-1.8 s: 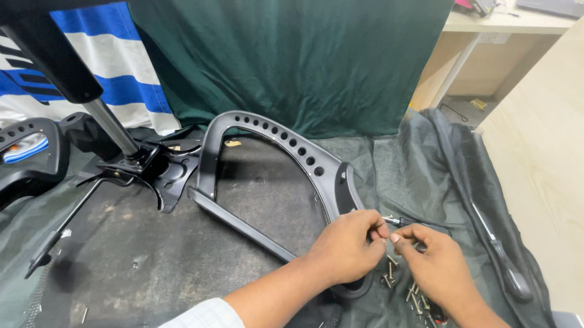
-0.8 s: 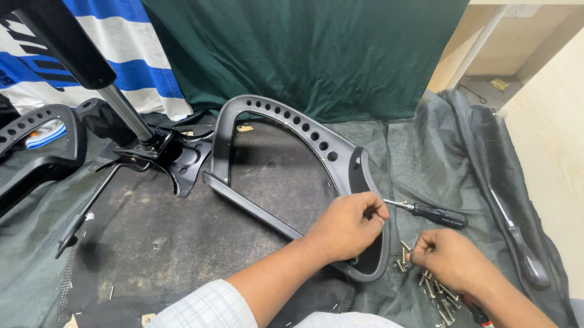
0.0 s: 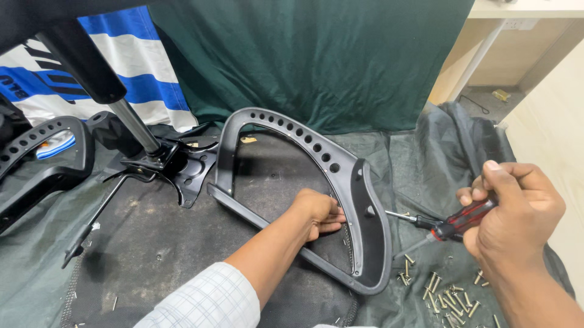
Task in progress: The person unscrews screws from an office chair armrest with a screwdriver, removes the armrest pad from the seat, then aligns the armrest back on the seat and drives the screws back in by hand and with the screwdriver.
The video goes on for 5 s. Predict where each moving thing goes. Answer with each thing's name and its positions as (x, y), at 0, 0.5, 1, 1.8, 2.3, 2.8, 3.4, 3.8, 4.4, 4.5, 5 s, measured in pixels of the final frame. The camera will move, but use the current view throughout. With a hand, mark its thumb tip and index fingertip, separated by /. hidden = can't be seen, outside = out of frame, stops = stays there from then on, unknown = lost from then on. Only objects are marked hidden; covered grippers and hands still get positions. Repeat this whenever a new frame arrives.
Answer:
red and black screwdriver: (447, 230) (466, 211) (440, 214) (410, 205) (404, 207) (416, 208) (419, 210) (429, 217) (387, 238) (377, 243) (373, 257)
black perforated chair armrest: (343, 179) (343, 178) (346, 182) (349, 184) (349, 183) (350, 183) (350, 184) (354, 183) (338, 187) (335, 189) (332, 195)
left hand: (337, 209)/(337, 204) (355, 209)/(341, 208) (354, 216)/(349, 222) (351, 233)/(344, 220) (351, 231)/(344, 220) (349, 229)/(345, 220) (348, 229)/(344, 220) stops
right hand: (492, 168)/(491, 180) (536, 154)/(542, 159) (480, 167)/(487, 180) (401, 195)/(421, 181) (396, 217)/(417, 183) (406, 211)/(435, 179) (410, 213)/(444, 184) (413, 219)/(449, 193) (394, 234)/(431, 221) (390, 238)/(425, 227) (391, 238)/(432, 222)

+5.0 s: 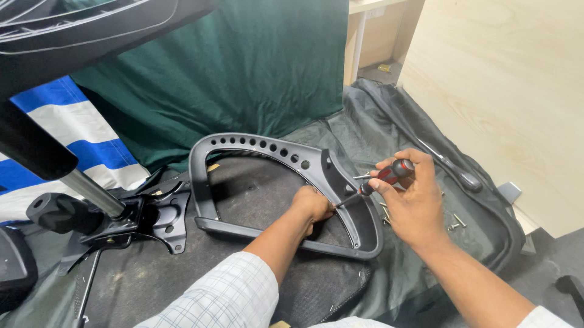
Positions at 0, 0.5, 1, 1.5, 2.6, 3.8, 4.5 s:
red and black screwdriver: (377, 183) (381, 179) (383, 173) (380, 165) (376, 160) (366, 154) (367, 155)
right hand: (375, 183)/(397, 156) (381, 180)/(402, 151) (384, 169)/(405, 142) (380, 162)/(398, 134) (377, 162)/(381, 133) (365, 151)/(371, 119) (367, 156)/(370, 124)

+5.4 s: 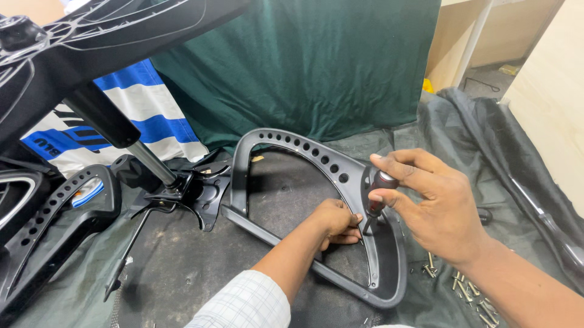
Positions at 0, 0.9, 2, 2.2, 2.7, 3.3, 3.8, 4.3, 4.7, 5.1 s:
red and black screwdriver: (379, 196) (384, 201) (388, 201) (386, 204) (384, 208) (383, 210) (382, 211) (381, 208) (373, 207) (376, 212)
right hand: (376, 196)/(375, 158) (403, 185)/(397, 174) (404, 186)/(404, 168) (397, 194)/(399, 177) (391, 201)/(398, 188) (390, 203)/(397, 189) (389, 203)/(395, 189) (387, 206)/(392, 192) (390, 196)/(381, 187) (380, 210)/(383, 191)

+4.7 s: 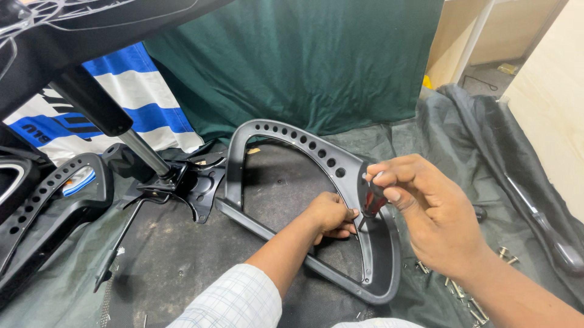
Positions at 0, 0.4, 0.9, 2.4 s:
right hand: (389, 190)/(380, 181) (378, 204)/(381, 185) (382, 200)/(379, 188) (382, 200)/(378, 186)

